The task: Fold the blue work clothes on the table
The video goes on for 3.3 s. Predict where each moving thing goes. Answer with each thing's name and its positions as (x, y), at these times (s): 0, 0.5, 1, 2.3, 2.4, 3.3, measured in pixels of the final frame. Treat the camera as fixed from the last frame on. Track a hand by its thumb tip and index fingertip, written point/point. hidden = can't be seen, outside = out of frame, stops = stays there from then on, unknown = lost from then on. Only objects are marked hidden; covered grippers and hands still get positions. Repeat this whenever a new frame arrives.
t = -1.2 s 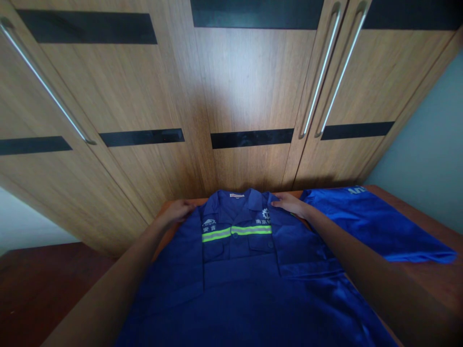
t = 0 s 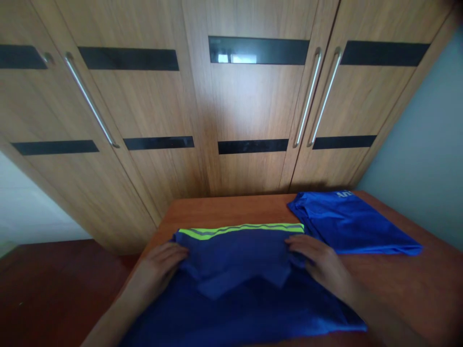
blue work jacket with reflective stripe: (239, 284) (237, 291) (236, 296) (235, 296) (234, 296) (271, 298)
left hand: (180, 263)/(190, 259) (171, 279)/(181, 272) (194, 282)/(210, 275) (243, 310)/(248, 274) (243, 311)/(248, 274) (215, 271)/(232, 256)
right hand: (306, 258)/(286, 252) (316, 280)/(291, 268) (286, 275)/(270, 263) (302, 252)/(291, 249) (300, 253)/(291, 248) (244, 277)/(249, 237)

